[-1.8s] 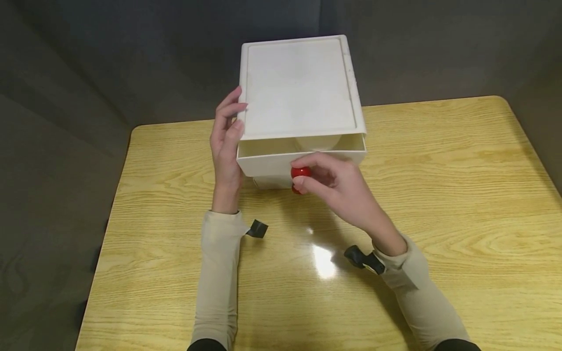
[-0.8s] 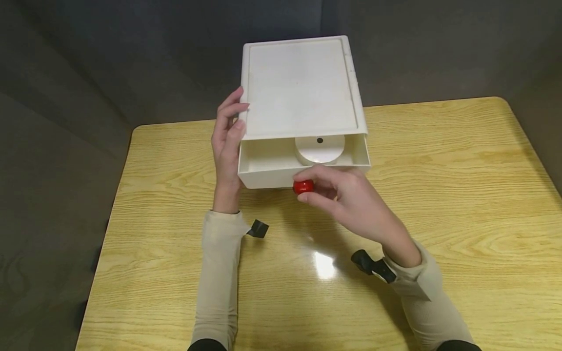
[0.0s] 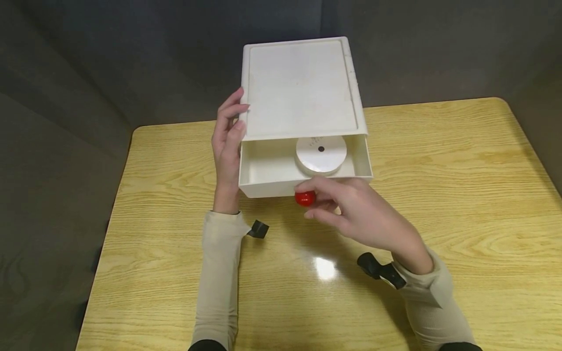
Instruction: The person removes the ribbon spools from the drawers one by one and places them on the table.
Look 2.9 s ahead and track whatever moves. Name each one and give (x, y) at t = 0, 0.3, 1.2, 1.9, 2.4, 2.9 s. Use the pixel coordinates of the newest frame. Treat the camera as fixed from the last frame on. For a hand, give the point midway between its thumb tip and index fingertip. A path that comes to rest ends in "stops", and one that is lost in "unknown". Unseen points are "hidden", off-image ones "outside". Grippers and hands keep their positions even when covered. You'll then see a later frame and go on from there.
top white drawer with red knob: (305, 187) (306, 194) (306, 203) (309, 224) stops
right hand: (301, 203) (304, 213) (302, 222) (303, 248) (321, 242) (326, 181)

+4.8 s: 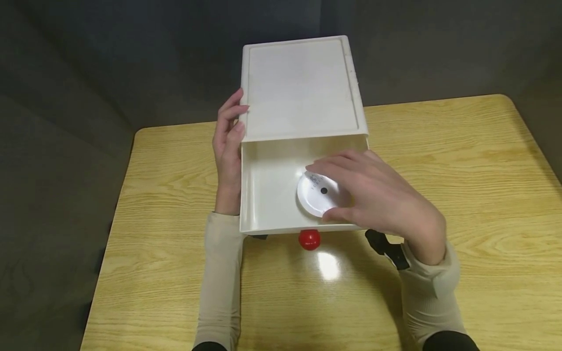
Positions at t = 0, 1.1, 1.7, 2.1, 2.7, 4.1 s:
white ribbon spool: (323, 192) (319, 201) (317, 206) (317, 206) (318, 207) (383, 147)
right hand: (317, 193) (311, 191) (321, 201) (320, 200) (322, 201) (397, 143)

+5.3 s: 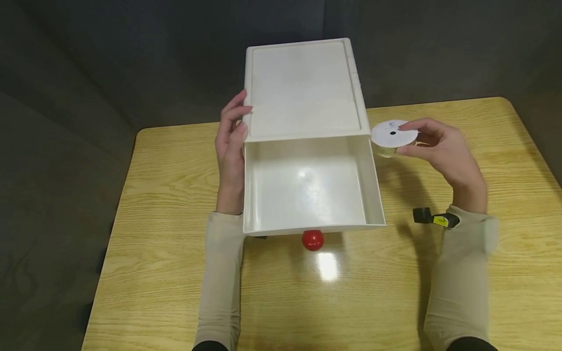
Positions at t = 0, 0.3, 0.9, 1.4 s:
white ribbon spool: (393, 137) (386, 148) (385, 157) (383, 157)
right hand: (393, 142) (385, 153) (382, 158) (380, 161)

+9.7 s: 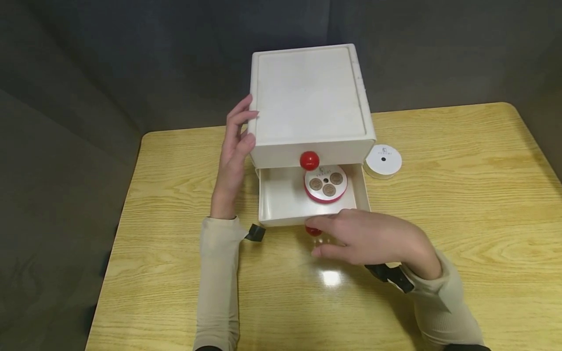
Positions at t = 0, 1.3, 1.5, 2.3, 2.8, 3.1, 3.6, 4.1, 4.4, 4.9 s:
middle white drawer with red knob: (313, 219) (313, 219) (313, 219) (314, 224) (317, 243) stops
red ribbon spool: (326, 183) (326, 183) (326, 183) (324, 187) (327, 198) (328, 202) (330, 207) (332, 219) stops
right hand: (312, 245) (314, 193) (314, 193) (316, 203) (321, 202) (320, 199) (317, 209) (321, 217) (325, 209) (321, 213)

